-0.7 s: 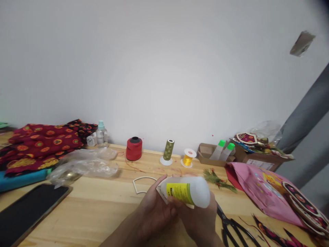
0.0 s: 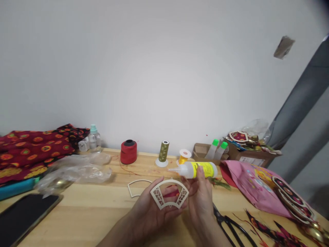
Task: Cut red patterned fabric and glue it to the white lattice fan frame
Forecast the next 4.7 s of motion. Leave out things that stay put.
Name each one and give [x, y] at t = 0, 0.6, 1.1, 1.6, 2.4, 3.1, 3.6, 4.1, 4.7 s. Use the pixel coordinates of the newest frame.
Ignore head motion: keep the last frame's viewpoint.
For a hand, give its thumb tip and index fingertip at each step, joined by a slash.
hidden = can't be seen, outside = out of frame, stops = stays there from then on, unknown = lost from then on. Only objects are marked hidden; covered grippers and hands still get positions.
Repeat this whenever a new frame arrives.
glue bottle with yellow label: [197, 169] [196, 175] [205, 172] [204, 169] [206, 168] [186, 175] [204, 192] [194, 168] [185, 171]
white lattice fan frame: [170, 193] [179, 206] [182, 190] [159, 169] [155, 177] [147, 175] [142, 174] [158, 169] [164, 175]
fan-shaped red patterned fabric piece: [171, 194] [171, 194] [171, 194] [171, 194] [171, 194] [174, 198] [162, 211] stops
left hand: [163, 178]/[182, 189] [181, 190]/[185, 185] [185, 196]/[183, 188] [160, 178]/[157, 167] [152, 176]/[152, 178] unknown
right hand: [199, 166]/[193, 163] [198, 168]/[192, 170] [204, 165]/[202, 170] [202, 164]/[200, 165] [205, 162]/[202, 165] [189, 170]/[184, 172] [204, 185]/[201, 186] [199, 164]/[193, 165] [193, 164]/[186, 164]

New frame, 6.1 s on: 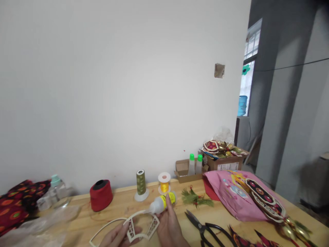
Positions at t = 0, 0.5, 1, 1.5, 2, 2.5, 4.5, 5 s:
right hand: [167, 195]/[159, 196] [169, 196]/[160, 199] [165, 199]/[162, 197] [169, 197]/[168, 193] [167, 198]/[163, 197] [156, 210]/[162, 199] unknown

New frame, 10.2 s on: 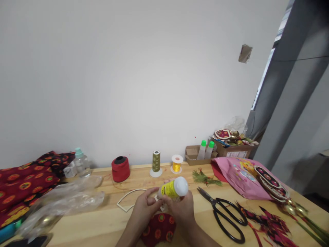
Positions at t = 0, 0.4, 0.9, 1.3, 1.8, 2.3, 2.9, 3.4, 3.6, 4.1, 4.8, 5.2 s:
glue bottle with yellow label: [173, 189] [171, 192] [179, 183] [182, 182] [178, 186] [182, 182] [183, 182] [187, 179] [185, 179] [191, 177] stops
white lattice fan frame: [162, 202] [160, 202] [164, 199] [165, 197] [164, 198] [164, 194] [164, 194] [165, 193] [164, 192] [165, 190] stops
right hand: [163, 196]/[166, 189] [161, 200]/[165, 192] [168, 188]/[171, 183] [169, 187]/[173, 182] [167, 189]/[170, 183] [169, 185]/[173, 182] [171, 184]/[176, 181] [175, 182]/[179, 178] [175, 182]/[178, 178] [179, 179]/[182, 174] [177, 180]/[182, 175] [178, 179]/[183, 172]

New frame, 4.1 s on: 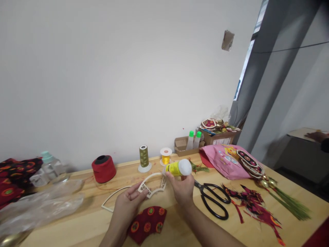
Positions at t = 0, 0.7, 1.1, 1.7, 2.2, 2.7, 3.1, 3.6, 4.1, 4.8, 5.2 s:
white lattice fan frame: [153, 185] [151, 183] [151, 183] [151, 182] [150, 182] [148, 179] [150, 181] [147, 178] stops
left hand: [149, 189]/[145, 181] [148, 189]/[144, 180] [147, 189]/[144, 181] [146, 189]/[142, 180] [146, 189]/[143, 180] [142, 187]/[138, 179] [144, 188]/[140, 179] [142, 187]/[139, 180] stops
right hand: [166, 172]/[169, 167] [164, 173]/[169, 167] [165, 172]/[170, 164] [166, 172]/[171, 165] [167, 171]/[171, 163] [169, 169]/[174, 164] [168, 170]/[172, 165] [170, 170]/[173, 164] [167, 172]/[171, 167] [167, 173]/[172, 168] [162, 178]/[168, 175]

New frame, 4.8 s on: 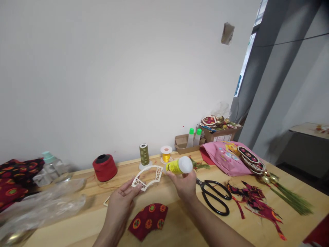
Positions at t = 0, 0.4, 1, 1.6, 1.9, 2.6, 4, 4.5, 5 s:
glue bottle with yellow label: [179, 166] [175, 170] [175, 169] [180, 166] [180, 165] [178, 168] [177, 172] [180, 170] [175, 174]
right hand: [167, 171]/[172, 166] [162, 176]/[168, 172] [163, 176]/[169, 171] [168, 170]/[173, 165] [168, 171]/[174, 166] [165, 174]/[170, 170] [164, 177]/[170, 166] [168, 173]/[175, 161] [163, 177]/[171, 166]

